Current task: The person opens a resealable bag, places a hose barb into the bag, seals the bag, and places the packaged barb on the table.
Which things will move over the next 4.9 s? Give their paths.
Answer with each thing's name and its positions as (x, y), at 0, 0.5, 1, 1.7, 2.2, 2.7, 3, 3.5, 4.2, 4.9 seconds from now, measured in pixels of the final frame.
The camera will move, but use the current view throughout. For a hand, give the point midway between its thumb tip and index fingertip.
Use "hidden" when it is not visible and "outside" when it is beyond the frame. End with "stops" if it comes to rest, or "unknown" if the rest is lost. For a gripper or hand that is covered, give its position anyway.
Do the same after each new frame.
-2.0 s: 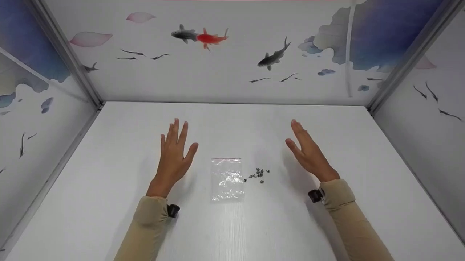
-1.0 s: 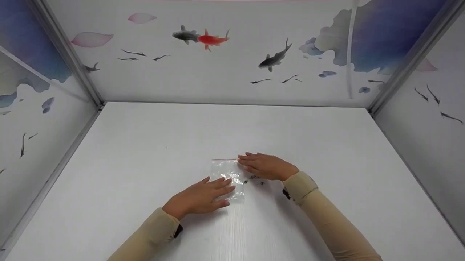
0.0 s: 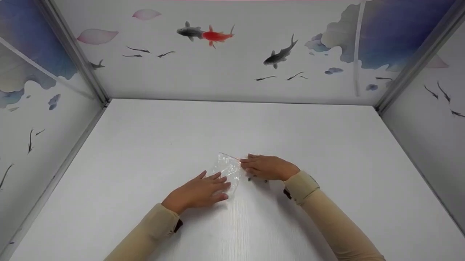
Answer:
clear resealable bag: (225, 173) (223, 167) (222, 165) (221, 165) (225, 165) (215, 162) (214, 161) (213, 160) stops
left hand: (232, 190) (225, 181) (219, 175) (212, 175) (231, 171) (242, 168) (242, 170) (243, 171) (239, 171) (239, 169)

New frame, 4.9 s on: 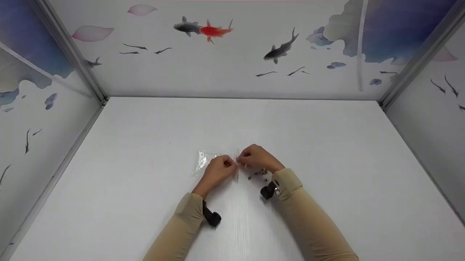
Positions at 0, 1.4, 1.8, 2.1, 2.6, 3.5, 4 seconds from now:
clear resealable bag: (209, 161) (209, 162) (208, 162) (208, 162) (234, 164) (233, 170) (235, 173)
left hand: (239, 168) (238, 167) (239, 166) (238, 160) (234, 159) (228, 169) (227, 172)
right hand: (242, 162) (244, 162) (246, 161) (247, 161) (249, 162) (252, 167) (253, 170)

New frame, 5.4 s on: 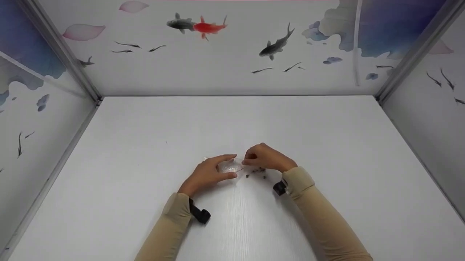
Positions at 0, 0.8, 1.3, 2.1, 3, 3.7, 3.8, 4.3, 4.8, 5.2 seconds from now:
small metal hose barb: (271, 166) (271, 166) (271, 166) (270, 166) (270, 163) (259, 158) (256, 159) (245, 161) (239, 163) (237, 166)
right hand: (247, 165) (259, 162) (272, 165) (273, 168) (272, 165) (262, 161) (260, 161) (248, 162) (243, 164) (242, 164)

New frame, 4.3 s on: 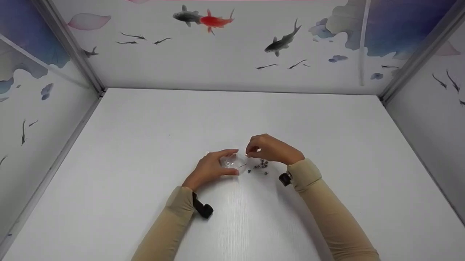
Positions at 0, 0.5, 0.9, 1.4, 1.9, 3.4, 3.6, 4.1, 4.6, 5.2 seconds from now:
small metal hose barb: (248, 156) (242, 158) (239, 161) stops
small metal hose barb: (262, 160) hidden hidden hidden hidden (262, 159) (261, 159) (261, 158) (258, 156) (251, 154)
right hand: (251, 157) (245, 159) (244, 159) (250, 159) (261, 159) (264, 162) (264, 162) (265, 161) (262, 159) (255, 156)

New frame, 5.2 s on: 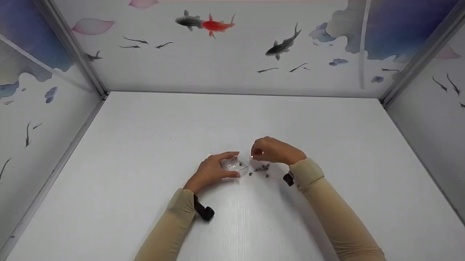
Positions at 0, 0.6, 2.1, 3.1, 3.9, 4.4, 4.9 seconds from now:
small metal hose barb: (252, 157) (244, 160) (238, 165) stops
small metal hose barb: (267, 165) (267, 165) hidden (266, 165) (264, 163) (259, 161) (253, 159)
right hand: (256, 159) (249, 162) (267, 164) (271, 167) (268, 165) (262, 162) (256, 161)

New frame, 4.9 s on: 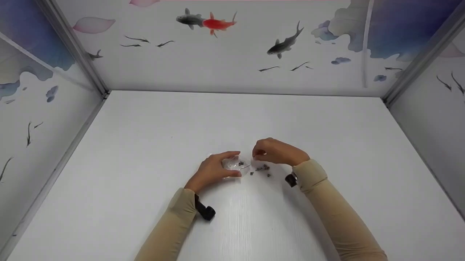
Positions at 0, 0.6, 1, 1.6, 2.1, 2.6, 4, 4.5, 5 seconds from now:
small metal hose barb: (254, 159) (246, 159) (244, 160) (237, 168) stops
small metal hose barb: (264, 166) (264, 166) (264, 166) (264, 166) (264, 166) (263, 165) (261, 162) (256, 158) (248, 158)
right hand: (258, 160) (250, 161) (249, 162) (255, 163) (263, 164) (266, 166) (264, 164) (260, 159) (251, 159)

